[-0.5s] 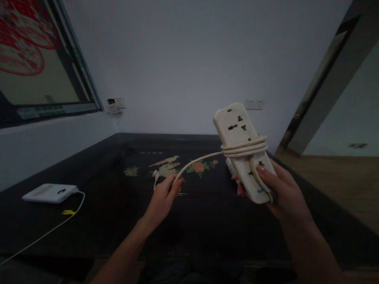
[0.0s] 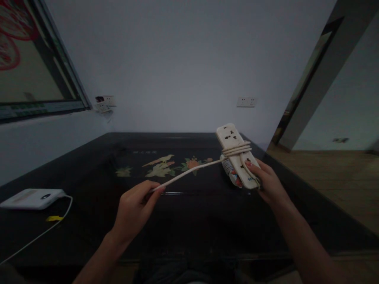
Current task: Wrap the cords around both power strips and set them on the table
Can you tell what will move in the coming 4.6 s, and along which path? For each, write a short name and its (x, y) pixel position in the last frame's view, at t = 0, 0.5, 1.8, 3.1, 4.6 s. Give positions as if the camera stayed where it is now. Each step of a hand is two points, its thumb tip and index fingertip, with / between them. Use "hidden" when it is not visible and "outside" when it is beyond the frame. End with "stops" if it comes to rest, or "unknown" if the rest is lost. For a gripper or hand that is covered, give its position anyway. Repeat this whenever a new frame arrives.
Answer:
cream power strip with cord: (237, 154) (219, 176) (178, 230) (203, 163) (212, 175)
left hand: (163, 187)/(161, 192) (170, 202)/(169, 202) (193, 179)/(188, 180) (185, 171)/(188, 172) (172, 195)/(170, 197)
right hand: (243, 163)/(238, 161) (224, 182)/(223, 182) (192, 242)/(188, 227) (217, 187)/(210, 168) (218, 181)/(216, 180)

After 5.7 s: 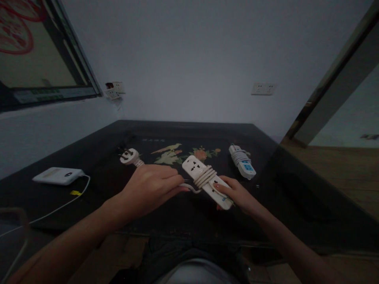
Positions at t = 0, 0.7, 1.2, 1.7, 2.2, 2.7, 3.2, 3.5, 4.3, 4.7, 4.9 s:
cream power strip with cord: (207, 181) (181, 212) (175, 214) (175, 208) (172, 220) (192, 164) (211, 146) (211, 147) (193, 161) (191, 167) (191, 166)
left hand: (187, 187)/(175, 188) (187, 200)/(184, 200) (183, 202)/(179, 200) (182, 185)/(181, 187) (186, 191)/(187, 192) (193, 172)/(197, 161) (196, 176)/(196, 162) (194, 178)/(193, 166) (188, 197)/(197, 178) (193, 187)/(193, 171) (192, 185)/(190, 170)
right hand: (212, 185)/(210, 184) (192, 222)/(192, 210) (191, 226)/(187, 206) (195, 223)/(187, 199) (194, 230)/(185, 205) (206, 178)/(205, 164) (221, 155)/(219, 150) (219, 154)/(216, 151) (202, 169)/(202, 164) (200, 173)/(199, 168) (202, 173)/(200, 168)

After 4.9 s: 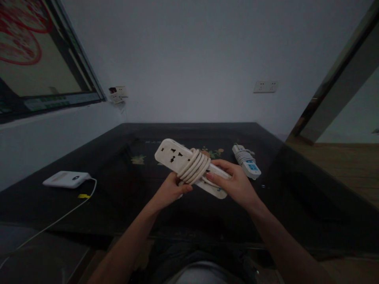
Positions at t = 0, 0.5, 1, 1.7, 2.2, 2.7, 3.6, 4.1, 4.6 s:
cream power strip with cord: (194, 167) (195, 161) (196, 157) (191, 170) (189, 177) (190, 173) (187, 197) (193, 181) (202, 193)
left hand: (196, 186)/(194, 172) (194, 176)/(189, 181) (193, 177)/(186, 166) (184, 221)/(195, 207) (192, 222)/(189, 204) (191, 190)/(179, 198) (187, 221)/(196, 184) (190, 188)/(192, 170) (195, 191)/(202, 182)
right hand: (206, 174)/(203, 169) (205, 170)/(202, 164) (204, 165)/(204, 160) (202, 173)/(200, 171) (199, 180)/(197, 178) (197, 178)/(197, 174) (192, 202)/(196, 196) (205, 194)/(197, 183) (198, 202)/(188, 188)

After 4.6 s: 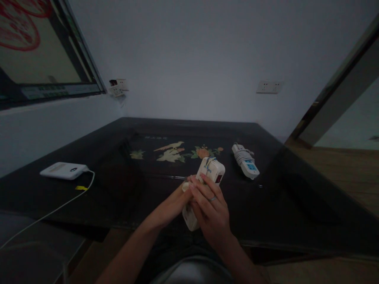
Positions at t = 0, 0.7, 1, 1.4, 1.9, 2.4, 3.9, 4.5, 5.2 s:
cream power strip with cord: (201, 189) (204, 199) (195, 195) (194, 195) (192, 195) (194, 197) (189, 194) stops
left hand: (194, 187)/(201, 179) (208, 220)/(197, 185) (201, 211)/(189, 185) (199, 212)/(187, 186) (196, 213)/(187, 185) (198, 217)/(187, 185) (194, 207)/(185, 184) (194, 209)/(182, 182) (196, 206)/(183, 183)
right hand: (196, 199)/(188, 184) (208, 200)/(208, 187) (214, 198)/(211, 190) (213, 190)/(206, 182) (211, 183)/(201, 179) (207, 187)/(198, 186) (202, 176)/(192, 174) (201, 178)/(190, 177) (196, 178)/(189, 178)

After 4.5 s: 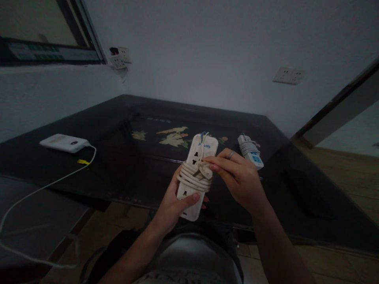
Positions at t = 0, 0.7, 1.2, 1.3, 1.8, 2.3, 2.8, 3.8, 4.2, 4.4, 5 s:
cream power strip with cord: (197, 177) (196, 177) (191, 172) (188, 171) (192, 172) (192, 176) (193, 173) (195, 175) (196, 176) (197, 178) (198, 179)
left hand: (201, 193)/(187, 167) (203, 191)/(188, 167) (199, 184)/(182, 162) (197, 183)/(181, 162) (200, 187)/(186, 166) (197, 190)/(187, 169) (199, 190)/(179, 158) (202, 192)/(182, 159) (202, 192)/(185, 159) (203, 194)/(187, 161) (204, 194)/(190, 161)
right hand: (212, 164)/(200, 162) (206, 164)/(198, 163) (204, 167)/(195, 155) (201, 169)/(201, 153) (210, 170)/(212, 153) (227, 162)/(226, 153) (214, 175)/(214, 163) (212, 165)/(203, 161) (207, 166)/(199, 163) (206, 167)/(198, 165) (204, 164)/(196, 162)

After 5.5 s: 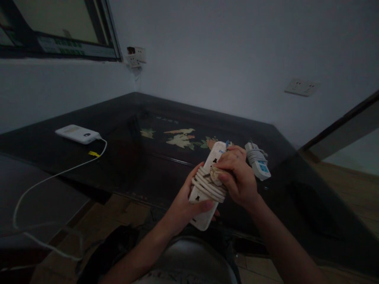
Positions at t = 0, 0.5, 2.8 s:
cream power strip with cord: (210, 186) (207, 187) (239, 156)
right hand: (217, 171)/(212, 172) (212, 167)/(212, 176) (239, 169)/(240, 169)

